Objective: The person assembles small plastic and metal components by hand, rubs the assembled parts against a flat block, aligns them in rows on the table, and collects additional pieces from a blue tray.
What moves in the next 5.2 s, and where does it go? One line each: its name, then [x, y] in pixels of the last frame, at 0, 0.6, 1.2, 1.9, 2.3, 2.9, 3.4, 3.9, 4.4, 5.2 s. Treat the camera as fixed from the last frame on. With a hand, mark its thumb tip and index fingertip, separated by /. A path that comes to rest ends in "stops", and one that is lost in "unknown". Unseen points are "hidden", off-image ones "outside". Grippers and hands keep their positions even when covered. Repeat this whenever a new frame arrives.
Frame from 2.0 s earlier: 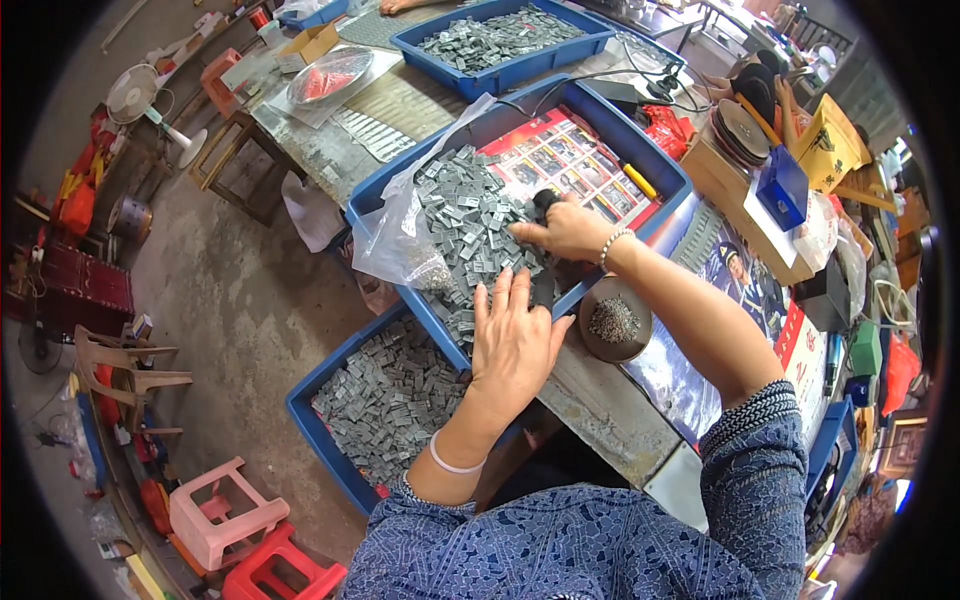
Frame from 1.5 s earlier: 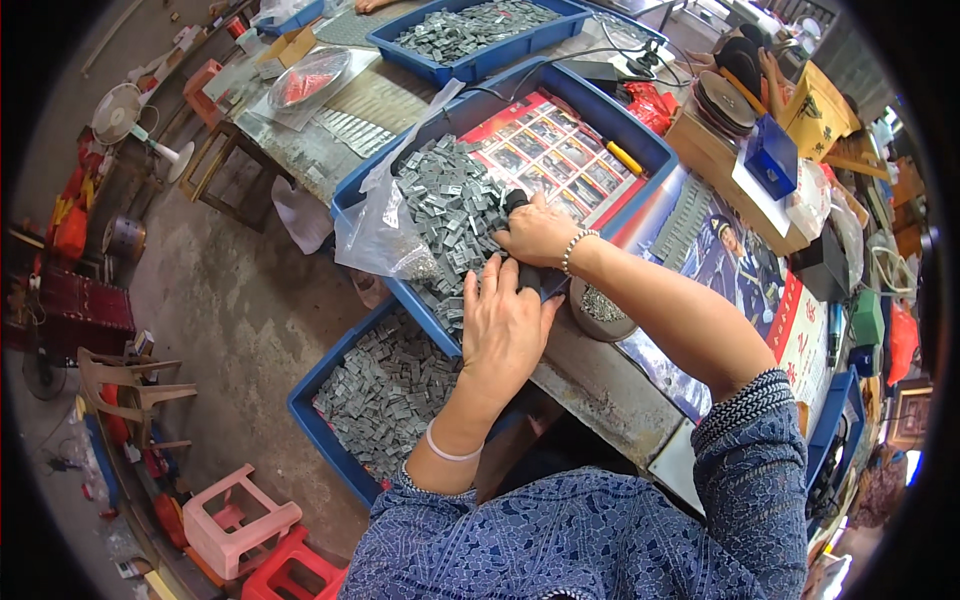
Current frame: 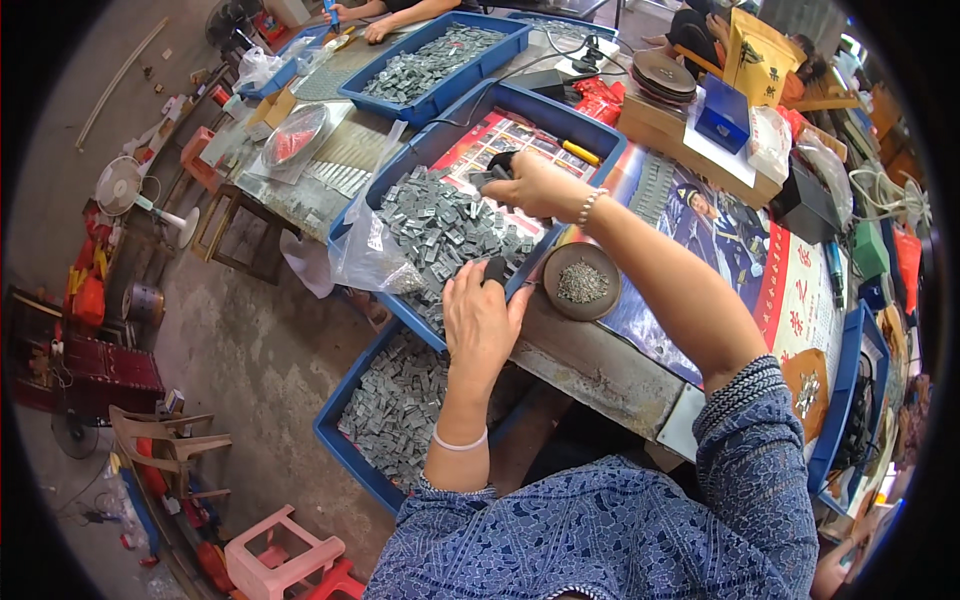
handful of small grey plastic pieces: [489, 178] [711, 324] [734, 354] [732, 364] stops
small grey rectangular plastic piece: hidden hidden hidden hidden hidden hidden hidden hidden [749, 370] [752, 345]
left hand: [526, 290]/[498, 282] [552, 297]/[537, 262] [702, 346]/[712, 318] [724, 343]/[730, 317] [720, 362]/[726, 331] [721, 357]/[729, 330] [733, 335]/[742, 319] [733, 335]/[744, 318] [736, 340]/[753, 321] [735, 330]/[754, 318]
right hand: [490, 195]/[511, 198] [705, 327]/[715, 330] [744, 365]/[747, 337] [742, 350]/[740, 333] [741, 350]/[739, 341] [748, 341]/[745, 329] [745, 352]/[746, 332] [760, 365]/[764, 349] [747, 382]/[755, 359] [755, 364]/[766, 345]

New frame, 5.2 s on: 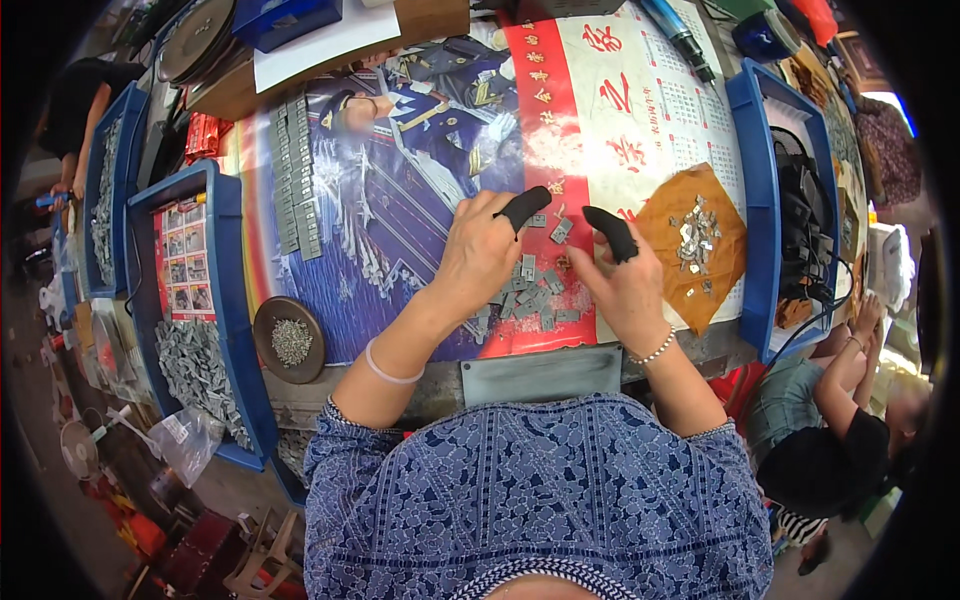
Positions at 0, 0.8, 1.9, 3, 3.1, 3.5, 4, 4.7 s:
small grey rectangular plastic piece: [561, 229] [561, 225] hidden [534, 224] stops
small grey rectangular plastic piece: hidden hidden hidden [553, 281] [553, 281] [567, 267] [546, 200] [536, 202]
left hand: [520, 228]/[542, 196] [523, 229]/[547, 198] [538, 220]/[547, 204] [519, 229]/[527, 195] [520, 229]/[527, 196] [519, 228]/[527, 197] [521, 230]/[535, 187] [519, 233]/[532, 163]
right hand: [579, 254]/[586, 218] [565, 234]/[566, 196] [579, 214]/[574, 196] [566, 240]/[556, 214] [569, 275]/[562, 245] [565, 287]/[560, 254] [567, 198]/[556, 178] [590, 211]/[581, 181]

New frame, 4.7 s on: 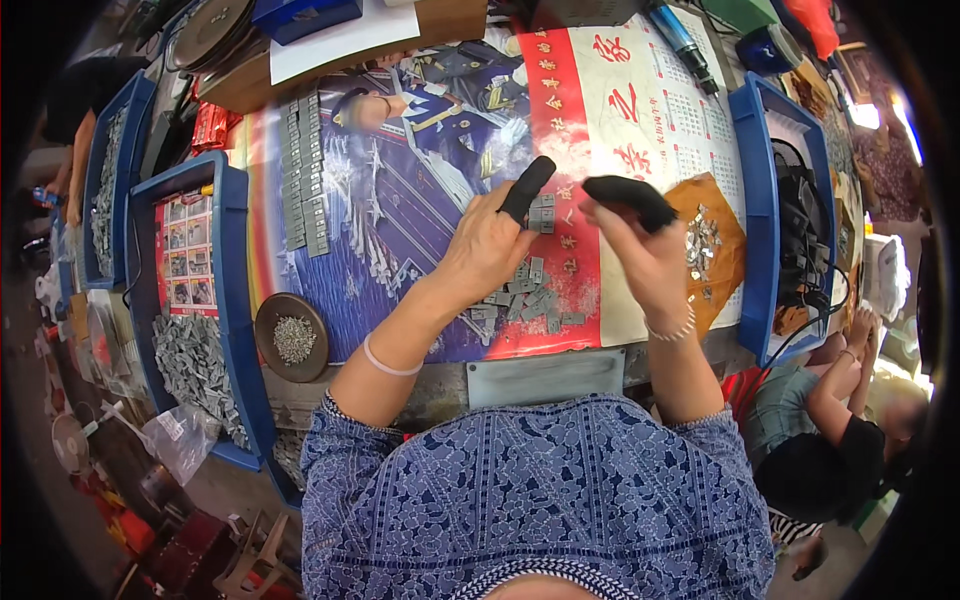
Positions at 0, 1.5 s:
right hand: [599, 211]/[591, 182] [609, 314]/[600, 284]

